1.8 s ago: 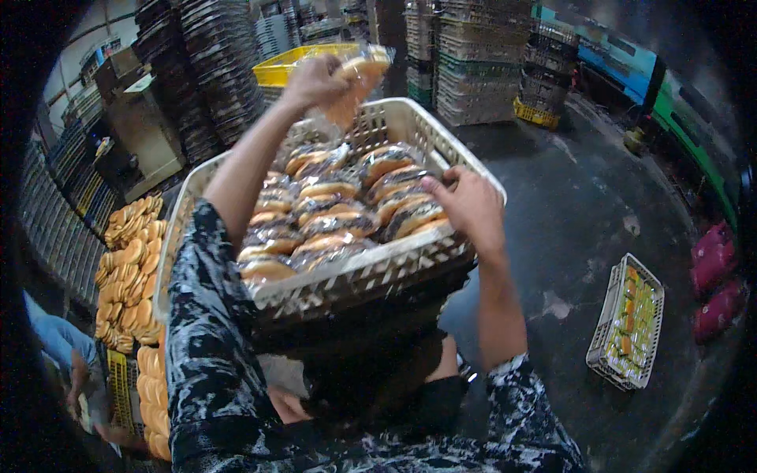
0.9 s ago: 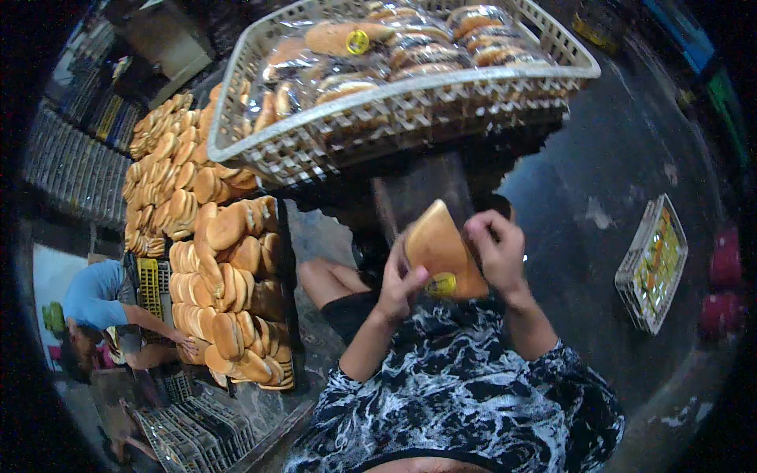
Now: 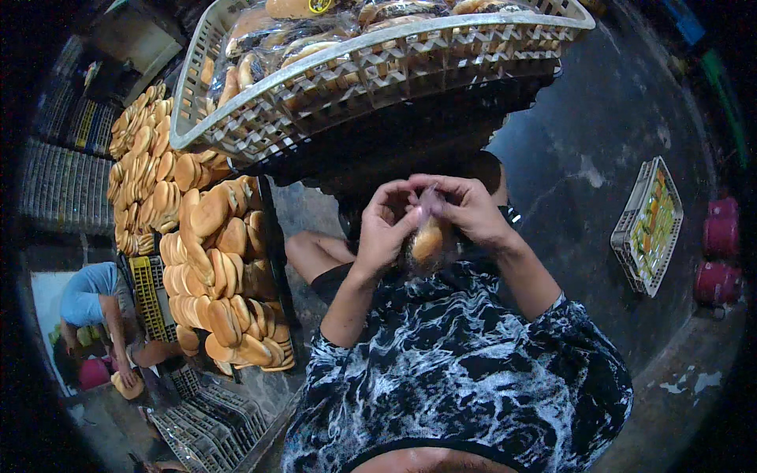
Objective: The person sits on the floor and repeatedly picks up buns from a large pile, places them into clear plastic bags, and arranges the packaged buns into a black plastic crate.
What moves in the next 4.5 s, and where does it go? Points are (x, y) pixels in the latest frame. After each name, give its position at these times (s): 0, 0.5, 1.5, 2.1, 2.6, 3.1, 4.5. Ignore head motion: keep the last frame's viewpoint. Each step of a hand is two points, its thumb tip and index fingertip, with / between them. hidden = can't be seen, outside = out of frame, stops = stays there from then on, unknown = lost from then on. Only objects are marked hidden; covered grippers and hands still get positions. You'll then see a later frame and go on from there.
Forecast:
bagged bun with yellow sticker: (428, 242) (443, 250) (443, 225) (456, 194) (422, 204) (434, 184) outside
bagged bun with yellow sticker: (298, 6) (298, 6) (298, 6) (298, 6) (298, 6) (298, 6) (320, 10)
left hand: (415, 206)/(418, 202) (434, 233)/(419, 203) (421, 206)/(423, 215) (435, 167)/(435, 171) (396, 179)/(399, 189) (418, 173)/(415, 169) outside/(270, 9)
right hand: (428, 202)/(422, 196) (451, 229)/(447, 222) (511, 223)/(516, 224) (576, 34)/(578, 62) (502, 210)/(506, 208) (505, 177)/(503, 179) outside

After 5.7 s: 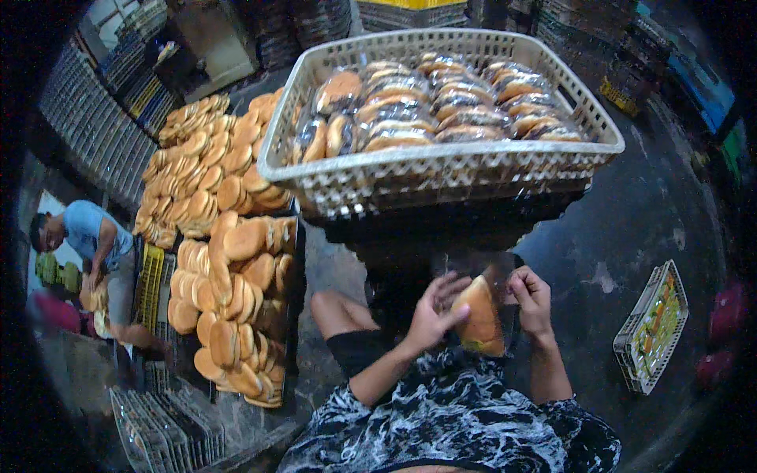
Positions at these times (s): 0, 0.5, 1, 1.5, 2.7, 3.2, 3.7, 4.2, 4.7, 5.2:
white plastic crate of bagged buns: (435, 124) (435, 124) (435, 124) (435, 124) (435, 124) (435, 124) (435, 124) (435, 124) (450, 114) (531, 193)
bagged bun with yellow sticker: (479, 316) (454, 322) (455, 330) (442, 335) (469, 287) (458, 275) (445, 283) (535, 4) hidden hidden
left hand: (465, 309)/(455, 272) (448, 305)/(444, 284) (448, 296)/(443, 297) (444, 323)/(440, 320) (450, 264)/(452, 266) (449, 264)/(442, 261) (437, 278)/(428, 260) (529, 32)/outside (356, 224)/(332, 193) (487, 203)/(479, 191)
right hand: (506, 286)/(504, 292) (454, 287)/(446, 287) (454, 294)/(451, 286) (456, 322)/(454, 319) (522, 310)/(525, 309) (516, 277)/(513, 277) (449, 256)/(441, 246) (550, 209)/(544, 187) (595, 125)/(588, 122) (655, 326)/(662, 292)

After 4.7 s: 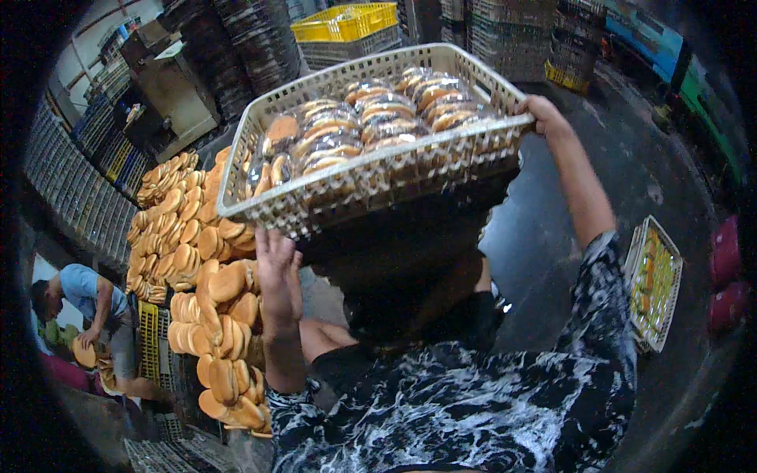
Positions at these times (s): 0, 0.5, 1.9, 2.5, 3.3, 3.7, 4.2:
white plastic crate of bagged buns: (373, 140) (434, 190) (564, 317) (547, 296) stops
black plastic crate of bagged buns: hidden (294, 242) (294, 242) (357, 188) (376, 195) stops
bagged bun with yellow sticker: hidden hidden hidden hidden (393, 291) (407, 311) (407, 300)
left hand: (279, 241)/(264, 224) (379, 202)/(378, 194) (420, 241)/(428, 250) (273, 219)/(261, 216) (396, 307)/(376, 281) (387, 308)/(385, 286) (394, 289)/(397, 283)
right hand: (499, 108)/(494, 108) (611, 270)/(610, 236) (562, 358)/(573, 358) (357, 205)/(372, 194) (408, 275)/(404, 264) (419, 276)/(415, 285) (406, 278)/(400, 270)

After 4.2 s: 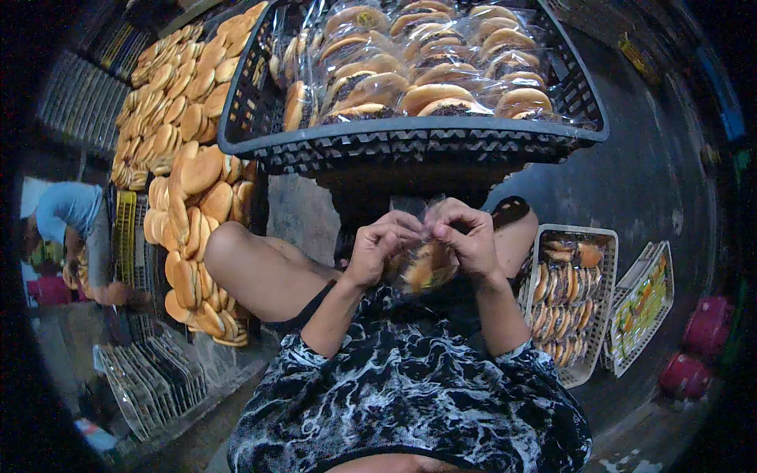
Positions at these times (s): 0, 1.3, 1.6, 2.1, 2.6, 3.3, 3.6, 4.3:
bagged bun with yellow sticker: (423, 260) (415, 237) (439, 237) (412, 229) (407, 236) (399, 221) (386, 215) (286, 107)
left hand: (411, 238)/(417, 228) (418, 207)/(422, 207) (420, 185)/(423, 200) (383, 179)/(398, 197) (381, 188)/(390, 199) (366, 196)/(379, 201) (358, 212)/(369, 202) (305, 66)/(278, 67)
right hand: (433, 230)/(429, 214) (411, 235)/(431, 213) (527, 249)/(548, 259) (511, 245)/(531, 251) (496, 260)/(502, 259) (495, 256)/(494, 260) (383, 195)/(385, 178) (348, 127)/(358, 109)

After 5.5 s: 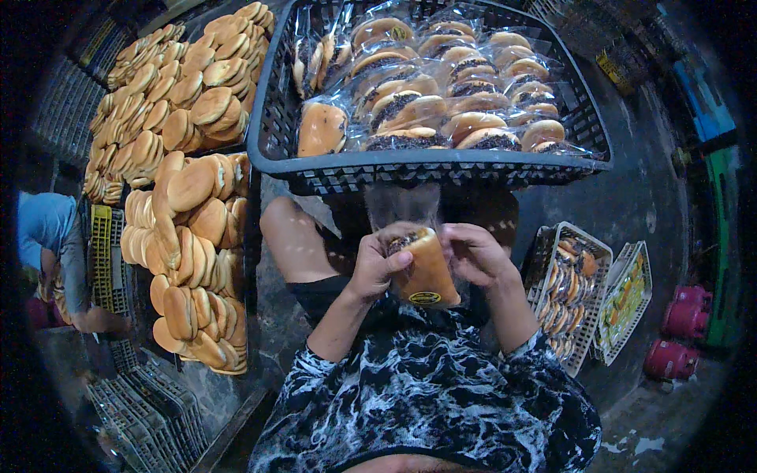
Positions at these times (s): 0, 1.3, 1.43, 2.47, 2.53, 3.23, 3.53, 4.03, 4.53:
bagged bun with yellow sticker: (321, 129) (321, 129) (321, 129) (321, 129) (321, 129) (321, 129) (321, 129) (295, 126) (305, 125)
bagged bun with yellow sticker: (421, 267) (408, 248) (400, 256) (457, 239) (459, 240) (439, 242) (439, 164) (336, 100) (337, 115)
bagged bun with yellow sticker: (303, 65) (303, 65) (303, 65) (303, 65) (303, 65) (303, 65) (303, 65) (303, 65) (328, 35)
left hand: (407, 259)/(422, 226) (399, 221)/(388, 218) (402, 217)/(402, 226) (442, 213)/(437, 208) (441, 213)/(438, 208) (437, 249)/(428, 221) (436, 147)/(421, 122) (286, 106)/(297, 106) (307, 29)/(303, 35)
right hand: (447, 227)/(434, 239) (418, 230)/(414, 220) (416, 239)/(418, 220) (499, 295)/(501, 295) (501, 295)/(504, 297) (432, 209)/(426, 199) (425, 223)/(479, 142) (348, 77)/(346, 80) (370, 49)/(391, 40)

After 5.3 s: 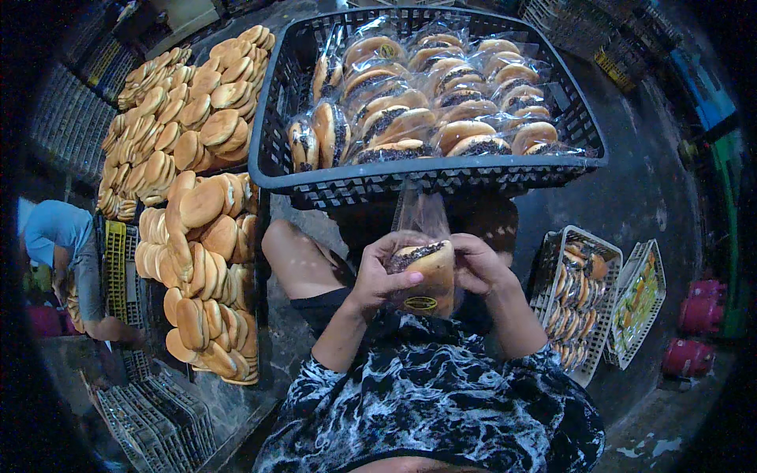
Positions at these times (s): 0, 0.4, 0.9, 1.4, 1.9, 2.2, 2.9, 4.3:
bagged bun with yellow sticker: (423, 277) (423, 275) (418, 281) (404, 279) (480, 251) (447, 247) (445, 245) (326, 74)
bagged bun with yellow sticker: (328, 71) (328, 71) (328, 71) (328, 71) (328, 71) (328, 71) (328, 71) (420, 193)
left hand: (417, 276)/(416, 225) (417, 246)/(417, 238) (412, 233)/(406, 224) (415, 228)/(412, 237) (468, 232)/(462, 227) (439, 220)/(436, 218) (432, 251)/(424, 224) (393, 203)/(376, 162)
right hand: (448, 226)/(435, 247) (434, 237)/(427, 228) (423, 225)/(419, 217) (413, 267)/(428, 249) (505, 261)/(516, 261) (505, 295)/(512, 296) (435, 219)/(421, 209) (458, 200)/(451, 179)

